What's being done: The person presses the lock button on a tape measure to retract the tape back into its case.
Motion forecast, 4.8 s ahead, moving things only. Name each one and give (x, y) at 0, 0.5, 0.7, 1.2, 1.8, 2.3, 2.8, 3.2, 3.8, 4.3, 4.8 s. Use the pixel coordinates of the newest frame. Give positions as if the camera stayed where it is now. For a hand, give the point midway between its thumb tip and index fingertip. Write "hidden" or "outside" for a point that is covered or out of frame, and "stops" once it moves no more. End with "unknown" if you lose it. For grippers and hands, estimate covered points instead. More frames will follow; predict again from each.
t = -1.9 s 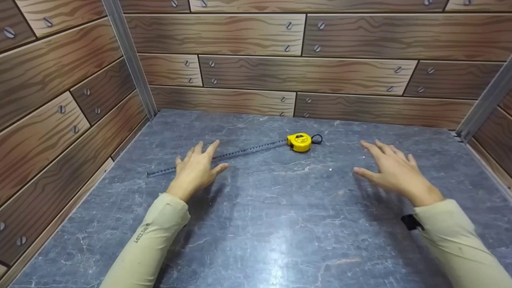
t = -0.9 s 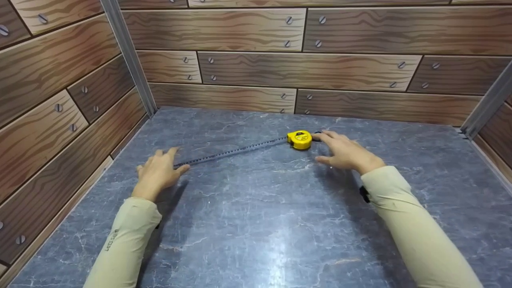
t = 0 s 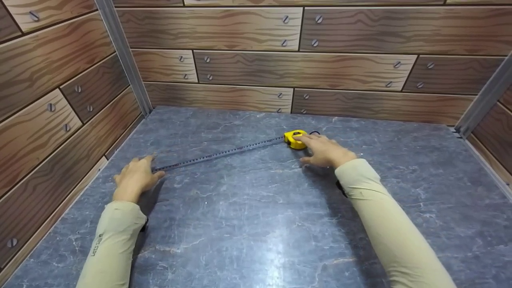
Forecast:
yellow tape measure: (297, 140) (299, 142) (304, 147) (322, 157) (347, 176) (365, 193) (369, 196) (380, 202) (403, 191) stops
left hand: (169, 168) (167, 172) (168, 175) (175, 176) (188, 176) (194, 177) (195, 178) (197, 175) (197, 165) (195, 166) (192, 166)
right hand: (303, 153) (303, 155) (306, 157) (323, 167) (345, 185) (362, 204) (363, 205) (373, 211) (392, 203) (395, 203) (397, 205)

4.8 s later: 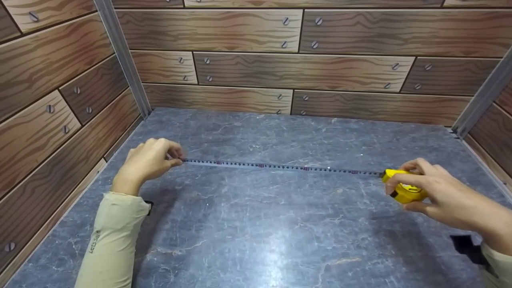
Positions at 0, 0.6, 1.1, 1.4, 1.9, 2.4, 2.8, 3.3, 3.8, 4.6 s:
yellow tape measure: (406, 187) (403, 185) (401, 186) (399, 187) (396, 187) (395, 188) (394, 188) (393, 189) (392, 190) (389, 192)
left hand: (193, 167) (192, 166) (194, 165) (195, 166) (197, 167) (200, 168) (202, 168) (204, 170) (206, 170) (210, 173)
right hand: (398, 205) (394, 189) (393, 191) (390, 190) (389, 191) (389, 192) (387, 192) (387, 192) (385, 193) (382, 194)

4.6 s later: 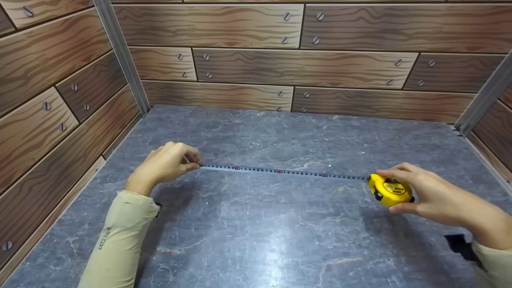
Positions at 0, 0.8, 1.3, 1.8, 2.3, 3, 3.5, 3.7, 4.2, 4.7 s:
yellow tape measure: (391, 190) (388, 191) (386, 191) (385, 192) (385, 192) (384, 192) stops
left hand: (209, 171) (210, 171) (212, 172) (214, 172) (216, 174) (218, 174) (220, 175) stops
right hand: (384, 193) (381, 194) (381, 195) (379, 195) (378, 196) (378, 195) (377, 196) (376, 197) stops

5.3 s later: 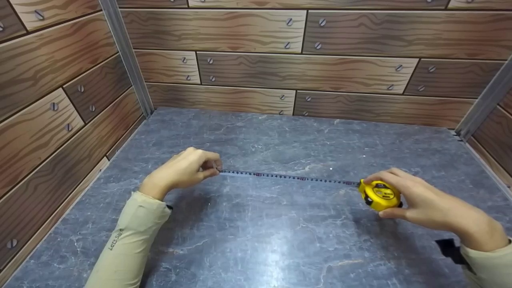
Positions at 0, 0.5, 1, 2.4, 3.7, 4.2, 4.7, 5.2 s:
yellow tape measure: (380, 195) (378, 196) (377, 197) (374, 198) (370, 200) (368, 201) stops
left hand: (228, 177) (229, 178) (231, 179) (234, 181) (238, 184) (241, 187) stops
right hand: (374, 202) (373, 203) (372, 204) (368, 205) (365, 207) (363, 208) stops

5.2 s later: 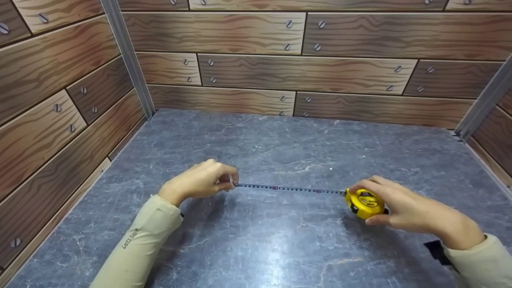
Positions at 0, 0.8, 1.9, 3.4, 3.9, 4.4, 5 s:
yellow tape measure: (366, 204) (364, 200) (358, 198) (352, 195) (348, 195) (345, 196) (344, 196)
left hand: (243, 190) (247, 188) (251, 186) (258, 185) (261, 187) (265, 188) (268, 187)
right hand: (361, 210) (361, 208) (356, 206) (350, 203) (347, 205) stops

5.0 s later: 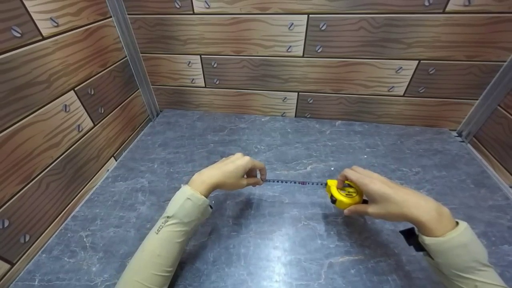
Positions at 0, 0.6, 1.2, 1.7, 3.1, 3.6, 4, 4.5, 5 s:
yellow tape measure: (345, 194) (343, 193) (340, 191) (339, 190) (332, 190) (329, 191) (326, 192) (323, 193) (320, 194)
left hand: (270, 186) (272, 186) (275, 186) (278, 185) (288, 185) (289, 187) stops
right hand: (346, 204) (344, 204) (342, 202) (340, 201) (334, 199) (331, 201) (329, 203) (326, 205) (324, 205)

